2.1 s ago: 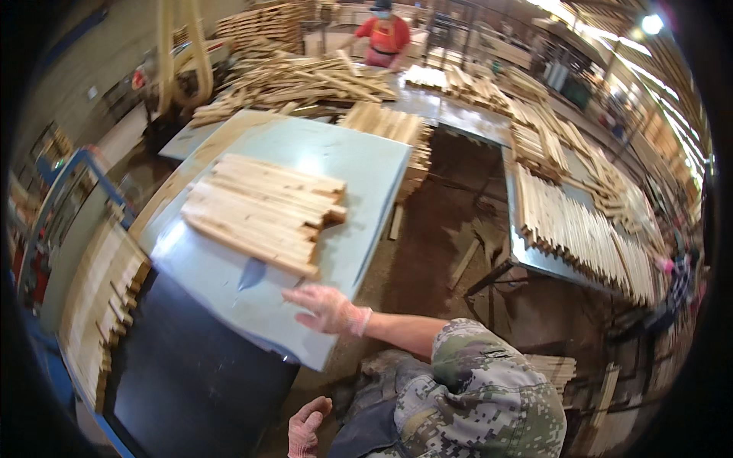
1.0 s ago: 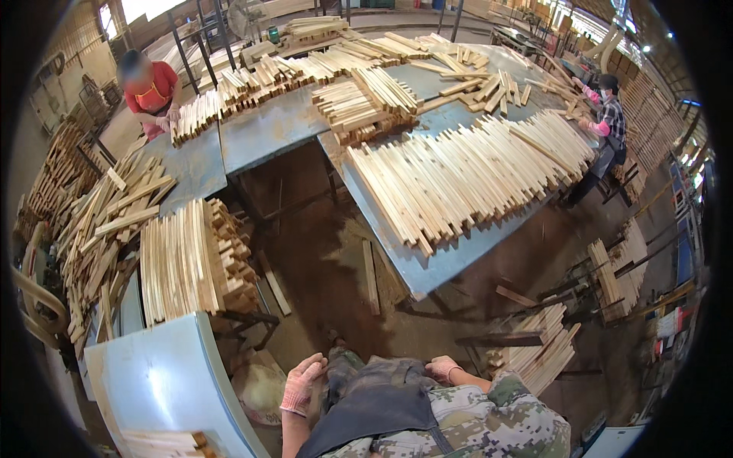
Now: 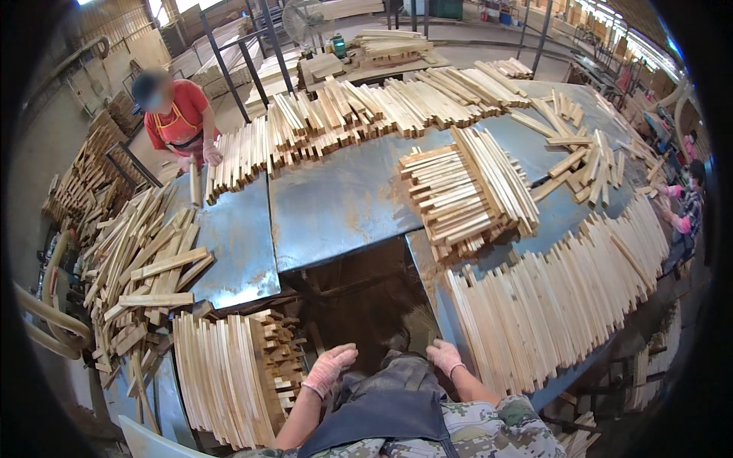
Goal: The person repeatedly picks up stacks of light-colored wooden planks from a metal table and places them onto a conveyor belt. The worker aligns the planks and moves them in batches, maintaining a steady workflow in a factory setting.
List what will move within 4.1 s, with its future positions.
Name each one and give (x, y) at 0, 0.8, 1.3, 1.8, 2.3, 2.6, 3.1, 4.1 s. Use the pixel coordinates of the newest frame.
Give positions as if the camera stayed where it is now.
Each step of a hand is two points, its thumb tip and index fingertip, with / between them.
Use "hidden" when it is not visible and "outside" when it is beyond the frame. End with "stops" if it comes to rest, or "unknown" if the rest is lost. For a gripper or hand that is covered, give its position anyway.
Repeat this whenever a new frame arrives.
handful of thin wooden strips: (284, 120) (284, 120) (294, 115) (325, 116) (433, 147) (457, 163) (471, 184) (475, 175)
left hand: (353, 351)/(355, 345) (306, 155)/(292, 158) (303, 131)/(296, 137) (318, 144)/(314, 144) (425, 194)/(420, 192) (466, 217)/(447, 209) (477, 204)/(470, 201) (379, 212)/(379, 218)
right hand: (429, 350)/(432, 348) (423, 300)/(426, 306) (407, 317)/(409, 328) (405, 261)/(411, 266) (426, 203)/(439, 200) (463, 219)/(466, 219) (482, 263)/(482, 263) (412, 222)/(411, 227)

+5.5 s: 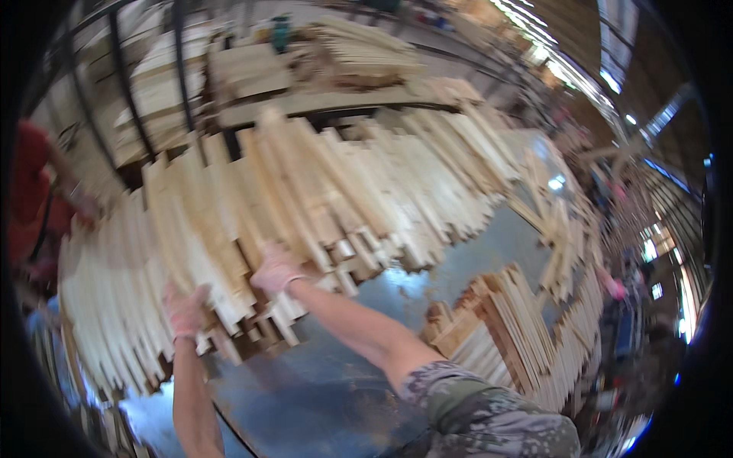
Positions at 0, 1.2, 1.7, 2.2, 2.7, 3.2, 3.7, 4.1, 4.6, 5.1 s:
wide bundle of tan wooden strips: (212, 229) (281, 375) (359, 433) outside hidden hidden hidden hidden hidden hidden
left hand: (202, 294)/(171, 280) (258, 394)/(251, 384) (323, 446)/(316, 435) outside outside unknown
right hand: (267, 278)/(272, 255) (302, 350)/(317, 329) (358, 397)/(362, 367) (403, 431)/(391, 406) outside unknown

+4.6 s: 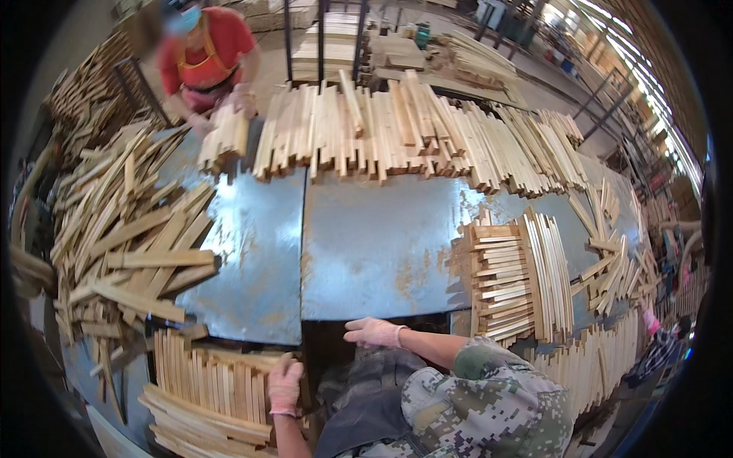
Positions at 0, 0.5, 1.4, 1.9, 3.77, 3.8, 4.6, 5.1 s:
bundle of yellowish wooden strips: (424, 114) (424, 114) (426, 120) (431, 123) (423, 128) (423, 129) (419, 170) (408, 202)
left hand: (296, 365)/(289, 356) (400, 255)/(386, 255) (425, 139)/(416, 139) (426, 155)/(420, 155) (414, 151)/(401, 146) (414, 151)/(400, 144) (415, 190)/(389, 179) (413, 231)/(375, 213)
right hand: (347, 336)/(348, 327) (447, 205)/(450, 205) (434, 144)/(442, 127) (430, 167)/(439, 148) (454, 152)/(459, 149) (453, 153)/(457, 151) (436, 179)/(442, 178) (436, 214)/(439, 205)

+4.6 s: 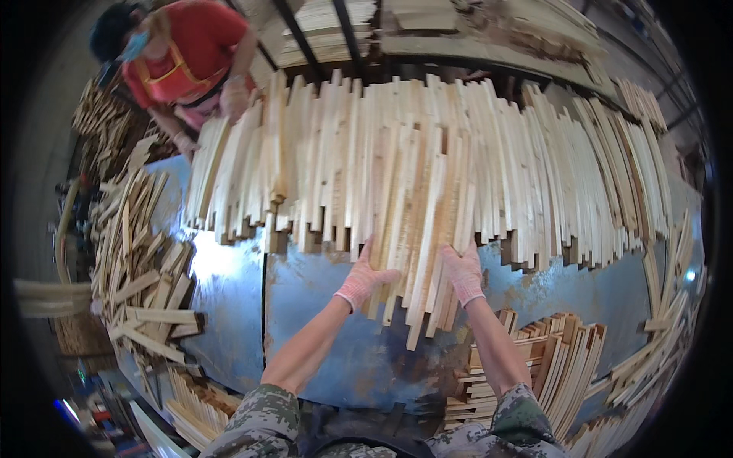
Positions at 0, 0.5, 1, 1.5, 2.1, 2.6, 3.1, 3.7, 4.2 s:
wide bundle of tan wooden strips: (195, 424) (195, 424) (195, 424) (195, 424) (221, 440) stops
bundle of yellowish wooden strips: (424, 223) (382, 298) (225, 379) (197, 408) (214, 403) (213, 404) (217, 407) (215, 422) (215, 422)
handful of tan wooden sticks: hidden hidden hidden (202, 368) (222, 372) (222, 370) (222, 367) (180, 394) (200, 399)
left hand: (398, 275)/(373, 240) (358, 367)/(325, 321) (257, 432)/(226, 408) (221, 443)/(216, 434) (221, 446)/(212, 451) (224, 425)/(209, 420) unknown
right hand: (444, 246)/(460, 235) (415, 326)/(431, 301) (251, 403)/(248, 377) (200, 412)/(195, 394) (210, 408)/(207, 387) (213, 408)/(202, 380) (209, 403)/(204, 379) (182, 418)/(159, 400) (189, 414)/(175, 408)

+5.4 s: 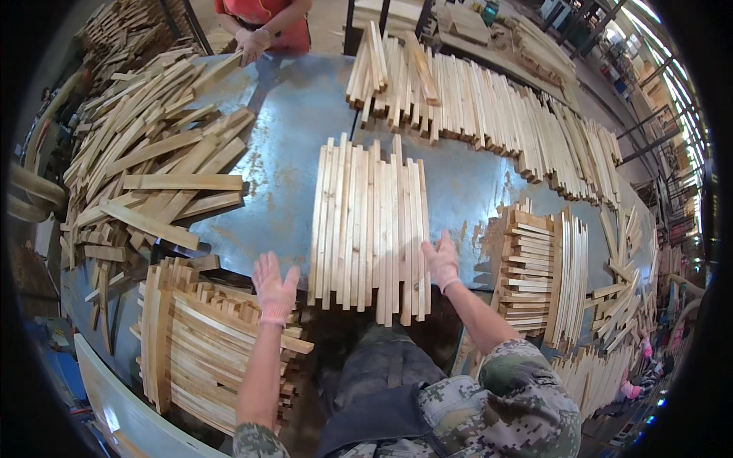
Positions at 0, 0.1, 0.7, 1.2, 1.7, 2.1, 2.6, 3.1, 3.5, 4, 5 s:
batch of pale knotty planks: (370, 227) (369, 229) (374, 235) (375, 258) (218, 364) (228, 446) (198, 424) (167, 413) (171, 446) outside outside
left hand: (294, 269)/(268, 254) (309, 250)/(283, 237) (347, 238)/(335, 231) (360, 285)/(337, 275) outside/(236, 443) outside outside outside outside unknown
right hand: (425, 245)/(445, 232) (428, 236)/(444, 230) (421, 221)/(427, 233) (427, 218)/(431, 229) (245, 364)/(256, 341) (216, 455)/(216, 437) (181, 430)/(180, 411) (145, 419)/(149, 404) (153, 436)/(159, 431) outside outside

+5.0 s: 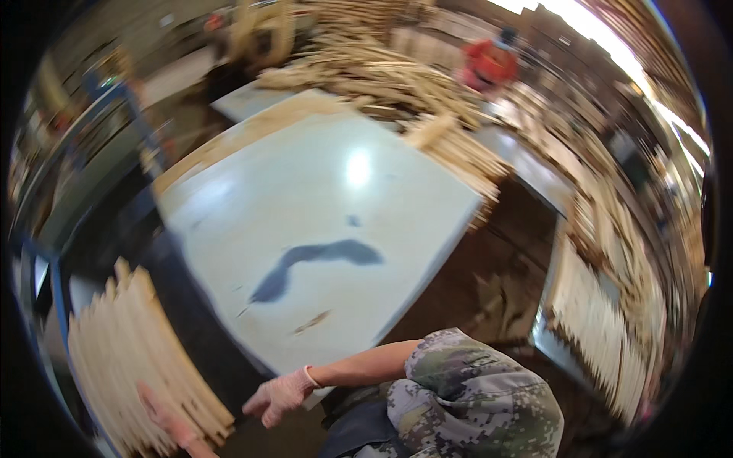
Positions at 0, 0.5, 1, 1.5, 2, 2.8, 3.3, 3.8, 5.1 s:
small stack of pale planks: (109, 372) hidden hidden hidden hidden hidden hidden hidden outside
batch of pale knotty planks: (160, 355) hidden hidden hidden hidden hidden hidden hidden (172, 417)
wide batch of pale planks: (584, 309) (584, 309) (584, 309) (584, 309) (584, 309) (574, 282) (569, 280) (562, 282) (471, 211)
left hand: (151, 396)/(146, 385) (427, 295)/(427, 295) (479, 292)/(473, 292) (504, 254)/(497, 254) (516, 265)/(513, 265) (539, 259)/(528, 273) (537, 268)/(528, 275) (536, 279)/(527, 281) (430, 270)/(410, 265)
right hand: (271, 422)/(250, 415) (451, 330)/(434, 320) (502, 323)/(492, 320) (522, 306)/(518, 308) (558, 347)/(561, 364) (559, 351)/(558, 356) (570, 323)/(568, 330) (563, 324)/(558, 335) (487, 176)/(493, 188)

